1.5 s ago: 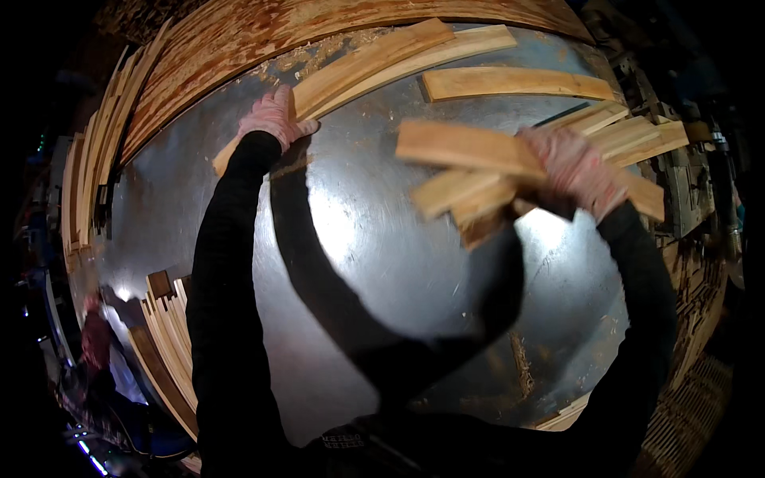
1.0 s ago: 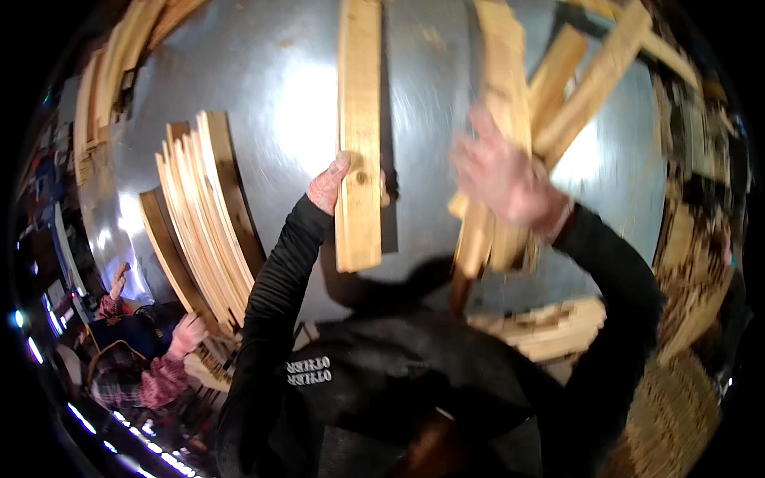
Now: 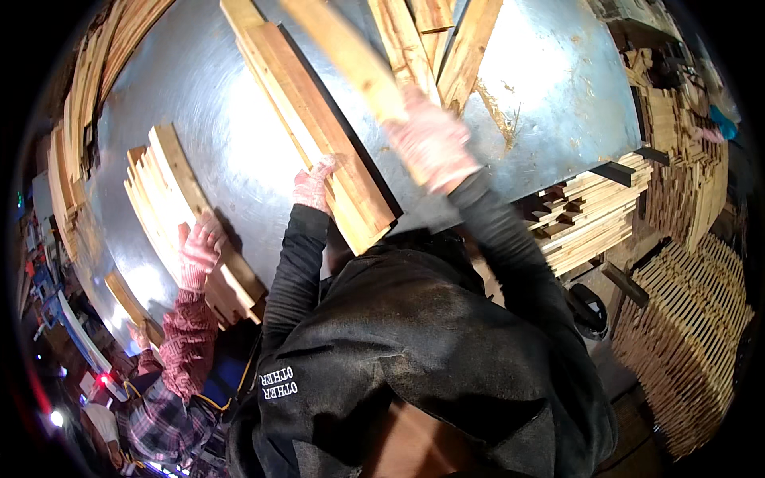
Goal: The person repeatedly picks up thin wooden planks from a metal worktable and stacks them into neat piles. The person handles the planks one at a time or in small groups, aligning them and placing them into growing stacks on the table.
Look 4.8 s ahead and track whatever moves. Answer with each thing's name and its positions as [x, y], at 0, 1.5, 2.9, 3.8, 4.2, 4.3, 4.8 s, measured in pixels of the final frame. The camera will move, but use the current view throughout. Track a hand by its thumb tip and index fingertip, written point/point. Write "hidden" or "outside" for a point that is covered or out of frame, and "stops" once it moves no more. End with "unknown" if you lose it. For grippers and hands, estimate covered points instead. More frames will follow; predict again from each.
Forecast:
bunch of long pale planks: [299, 129] [229, 158] hidden hidden hidden hidden hidden
pair of streaked planks: [439, 54] [439, 54] [482, 113] [368, 19] [114, 59] [102, 88] hidden
bunch of yellowish planks: hidden hidden outside [160, 80] [158, 192] [157, 193] [156, 168]
left hand: [325, 160]/[325, 157] [287, 192]/[226, 196] [321, 13]/outside [174, 47]/[204, 30] [223, 196]/[244, 171] [215, 194]/[238, 171] [217, 167]/[236, 157]
right hand: [395, 117]/[400, 117] [309, 182]/[327, 140] [468, 227]/[517, 196] [425, 191]/[409, 156] [134, 55]/[151, 51] [126, 82]/[143, 57] [233, 162]/[236, 130]

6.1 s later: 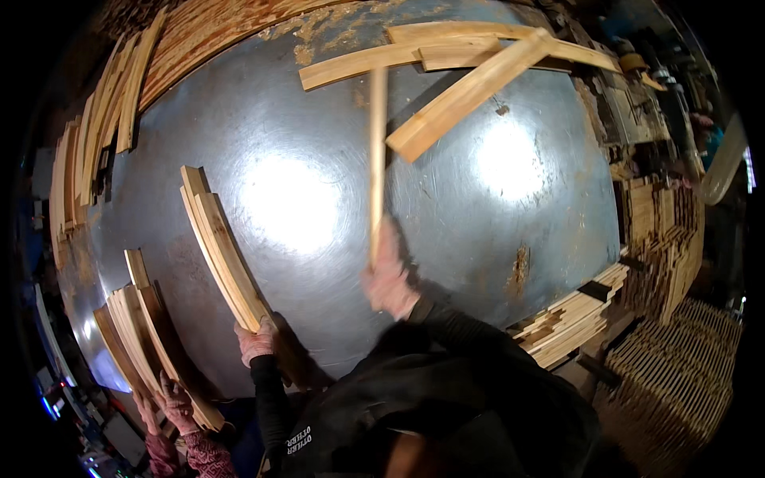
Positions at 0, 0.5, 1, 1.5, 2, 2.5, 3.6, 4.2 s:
bunch of yellowish planks: [221, 257] [227, 280] [304, 172] [304, 172] hidden hidden hidden hidden
long tan plank: [472, 93] [431, 110] [514, 157] [516, 140] [455, 176] [473, 144] [480, 153] [390, 247]
long golden plank: [382, 57] [382, 57] [393, 57] [476, 116] [456, 171] [456, 171] [456, 171] hidden
knotted yellow plank: hidden hidden [514, 45] [509, 110] [439, 164] [140, 116] hidden hidden
pinkish wooden plank: hidden hidden hidden hidden [489, 136] [489, 136] [489, 136] [342, 281]
left hand: [265, 319]/[236, 318] [274, 329]/[231, 322] [408, 39]/[380, 7] [467, 189]/[456, 138] [444, 226]/[414, 213] [130, 123]/[111, 141] [428, 158]/[411, 143] [355, 298]/[372, 270]
right hand: [368, 265]/[386, 219] [357, 186]/[401, 149] [486, 248]/[519, 210] [490, 172]/[519, 151] [457, 254]/[469, 201] [474, 240]/[487, 187] [471, 187]/[485, 151] [397, 310]/[404, 255]

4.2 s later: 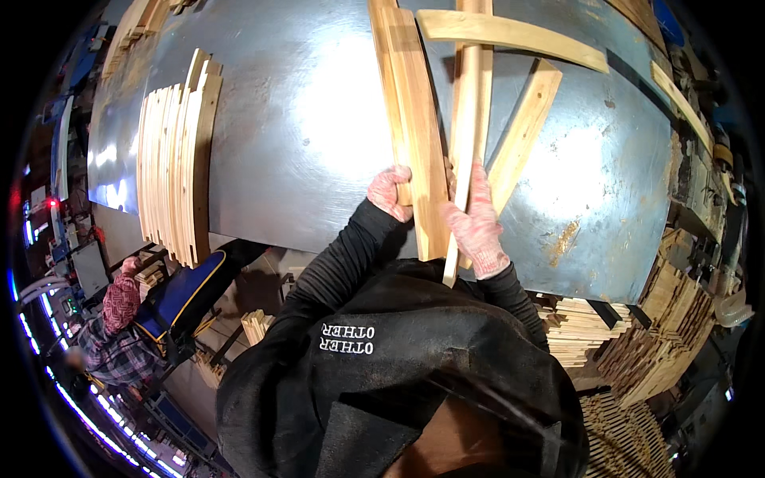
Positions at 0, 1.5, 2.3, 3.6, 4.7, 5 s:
long tan plank: [461, 149] [349, 116] [359, 100] [327, 96] hidden hidden
light wooden plank: [514, 33] [514, 33] [402, 76] [338, 89] hidden hidden
tan wooden plank: [520, 141] [520, 141] [520, 141] [352, 90] hidden hidden
pinkish wooden plank: [418, 131] [321, 119] [326, 96] [302, 79] hidden hidden
golden grained plank: hidden hidden hidden hidden [413, 13] [403, 32]
yellow wooden plank: hidden hidden hidden hidden [457, 0] [439, 28]
left hand: [407, 172]/[435, 160] [362, 190]/[312, 161] [370, 195]/[313, 158] [342, 187]/[323, 163] [277, 23]/[278, 7] outside/[249, 3]
right hand: [440, 209]/[472, 162] [363, 174]/[387, 163] [367, 94]/[403, 92] [459, 23]/outside [485, 43]/[497, 1] [483, 85]/[482, 42]

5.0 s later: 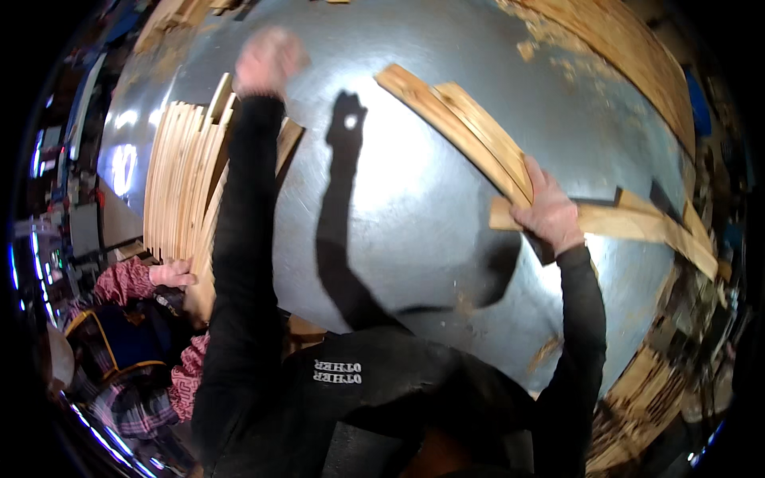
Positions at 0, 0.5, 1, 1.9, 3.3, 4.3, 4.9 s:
golden grained plank: [452, 129] [430, 189] [409, 181] [341, 219] hidden hidden hidden
yellow wooden plank: [490, 134] [507, 217] [428, 205] hidden hidden hidden hidden
knotted pale plank: [592, 220] [592, 220] [567, 258] [376, 241] [550, 452] hidden hidden
short tan plank: hidden hidden hidden hidden [635, 261] [635, 261] [558, 137]
orange-tan plank: hidden hidden hidden hidden [668, 221] [668, 221] [664, 242]
left hand: [284, 38]/[292, 52] [442, 219]/[439, 215] [431, 241]/[427, 226] [353, 260]/[338, 225] [471, 320]/[492, 294] [519, 267]/[529, 231] [474, 114]/[484, 100]
right hand: [515, 212]/[528, 160] [503, 198]/[496, 199] [545, 271]/[553, 216] [375, 159]/[381, 166] [510, 422]/[529, 435] [561, 431]/[563, 431] [661, 232]/[658, 241]

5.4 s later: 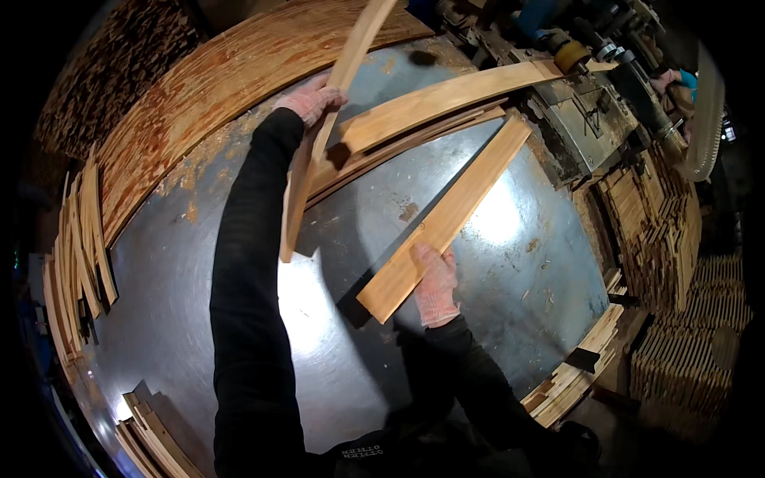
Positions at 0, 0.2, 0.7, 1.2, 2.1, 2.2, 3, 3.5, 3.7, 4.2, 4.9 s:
orange-tan plank: [448, 217] [434, 175] [322, 278] [287, 354] [246, 376] [243, 375] hidden hidden hidden hidden hidden
long pale plank: [320, 119] [341, 143] [314, 366] [265, 419] [225, 447] [224, 449] hidden hidden hidden hidden hidden
bunch of tan planks: [424, 114] [394, 140] [340, 291] [340, 291] [340, 291] [340, 291] [310, 332] [264, 371] [287, 347] [285, 345] [244, 369]
knotted golden plank: hidden hidden hidden hidden hidden hidden hidden [264, 436] [264, 436] [264, 436] [242, 436]
left hand: [343, 108]/[341, 102] [357, 158]/[346, 151] [319, 386]/[312, 361] [259, 452]/[287, 442] [249, 472]/[238, 474] [249, 474]/[232, 476] [302, 431]/[295, 421] [255, 462]/[251, 446] [247, 450]/[263, 439] [259, 450]/[258, 440] [252, 462]/[235, 455]
right hand: [422, 239]/[423, 227] [407, 195]/[413, 185] [327, 334]/[321, 305] [297, 412]/[290, 379] [300, 431]/[290, 391] [301, 428]/[291, 389] [339, 434]/[337, 383] outside/[296, 449] [297, 477]/[281, 436] [278, 477]/[267, 453] [250, 444]/[252, 422]

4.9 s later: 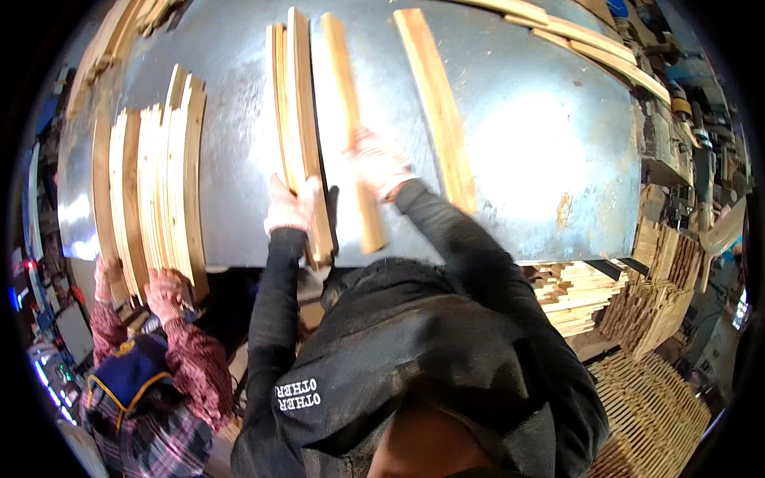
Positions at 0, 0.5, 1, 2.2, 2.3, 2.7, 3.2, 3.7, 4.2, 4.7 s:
bunch of tan planks: [299, 137] [290, 106] [285, 92] hidden hidden hidden hidden hidden hidden hidden
knotted golden plank: [351, 131] [304, 98] hidden hidden hidden hidden hidden hidden hidden hidden
orange-brown plank: [439, 108] [329, 112] [306, 87] hidden hidden hidden hidden hidden hidden hidden
broad golden plank: [536, 24] [536, 24] outside [468, 127] [443, 139] [285, 142] [283, 114] [283, 114] [283, 114] hidden
pair of pale planks: hidden hidden hidden [541, 114] [536, 113] [504, 93] [504, 118] [499, 105] [465, 78] [391, 73]
wide pale plank: hidden hidden hidden hidden hidden [447, 3] [439, 23] [399, 64] [393, 87] [368, 75]
left hand: [316, 182]/[284, 175] [334, 201]/[277, 176] [292, 157]/[293, 150] [450, 142]/[462, 151] [442, 180]/[442, 169] [279, 201]/[271, 196] [406, 53]/[396, 11] [379, 67]/[418, 86] [410, 130]/[403, 127] [399, 144]/[371, 128]
right hand: [339, 153]/[358, 134] [325, 139]/[342, 123] outside [523, 81]/[562, 75] [521, 81]/[552, 70] [507, 122]/[526, 99] [519, 165]/[538, 137] [499, 120]/[483, 115] [453, 43]/[453, 44] [391, 123]/[410, 93]

